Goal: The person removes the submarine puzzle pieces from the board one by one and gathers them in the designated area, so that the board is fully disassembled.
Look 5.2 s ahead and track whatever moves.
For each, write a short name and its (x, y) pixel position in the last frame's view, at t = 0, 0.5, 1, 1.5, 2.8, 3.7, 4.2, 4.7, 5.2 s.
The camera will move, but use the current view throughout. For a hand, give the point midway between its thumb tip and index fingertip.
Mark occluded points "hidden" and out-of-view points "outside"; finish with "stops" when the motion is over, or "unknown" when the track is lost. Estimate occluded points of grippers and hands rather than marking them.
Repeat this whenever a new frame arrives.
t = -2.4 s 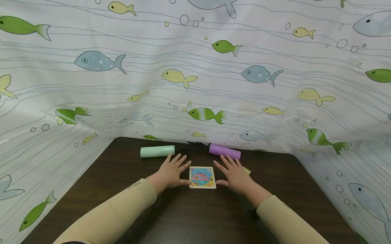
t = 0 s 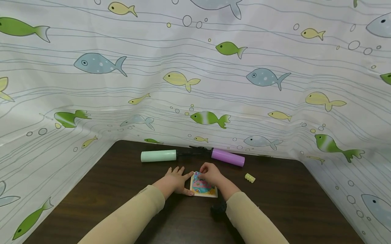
light blue corner puzzle piece: (197, 175) (213, 174) (224, 179) hidden hidden hidden hidden (224, 180) (224, 180)
blue edge puzzle piece: (204, 177) (204, 177) (204, 177) (204, 177) (203, 178) (203, 177) (203, 177) (214, 173) (241, 180)
right hand: (196, 176) (212, 172) (224, 177) (207, 176) (197, 181) (198, 178) (200, 176) (212, 171) (238, 179)

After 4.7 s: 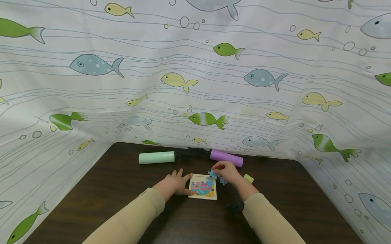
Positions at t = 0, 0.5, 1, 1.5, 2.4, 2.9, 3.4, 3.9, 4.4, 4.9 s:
blue edge puzzle piece: (213, 174) (239, 181) stops
blue corner puzzle piece: (210, 180) (210, 180) (210, 180) (210, 180) (209, 181) (210, 180) (211, 178) (242, 178) (256, 187) (256, 188)
right hand: (210, 173) (236, 180) (237, 178) (239, 174) (203, 185) (203, 185) (207, 181) (239, 181) (253, 189) (250, 184)

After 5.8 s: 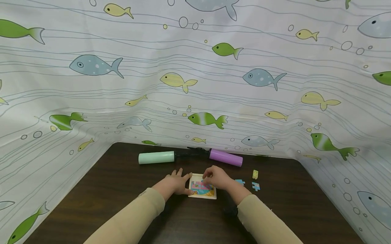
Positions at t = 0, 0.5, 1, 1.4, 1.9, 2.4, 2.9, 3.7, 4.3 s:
pink and blue edge puzzle piece: (195, 185) (194, 185) (195, 184) (194, 184) (195, 184) (205, 184) (231, 192) (225, 194) (225, 194)
right hand: (200, 183) (193, 186) (194, 185) (194, 185) (193, 184) (204, 183) (229, 191) (221, 187) (202, 186)

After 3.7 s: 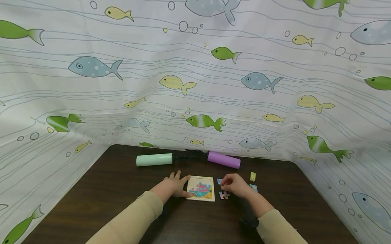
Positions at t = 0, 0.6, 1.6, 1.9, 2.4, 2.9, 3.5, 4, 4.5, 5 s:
pink center puzzle piece: (201, 188) (201, 188) (201, 185) (201, 185) (202, 185) (213, 185) (237, 194) stops
right hand: (219, 189) (201, 188) (198, 189) (198, 188) (199, 185) (212, 183) (236, 192) (239, 193) (224, 188) (207, 189)

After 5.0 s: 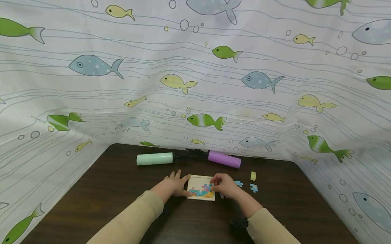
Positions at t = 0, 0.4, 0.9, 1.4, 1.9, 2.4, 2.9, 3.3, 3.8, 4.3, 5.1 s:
blue, pink and green edge puzzle piece: (207, 188) (208, 188) (208, 187) (208, 187) (208, 187) (208, 187) (208, 186) (213, 184) (244, 190) (255, 199) (254, 201)
right hand: (208, 188) (204, 191) (204, 191) (205, 190) (206, 187) (206, 187) (205, 188) (212, 185) (242, 190) (255, 198) (229, 187)

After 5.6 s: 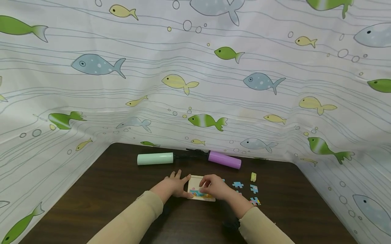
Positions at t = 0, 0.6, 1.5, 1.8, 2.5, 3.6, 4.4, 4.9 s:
orange and blue corner puzzle piece: (194, 194) (194, 193) (195, 191) (196, 190) (219, 192) (226, 209) stops
right hand: (197, 191) (192, 195) (192, 192) (193, 191) (218, 191) (212, 197) (200, 196) (201, 195)

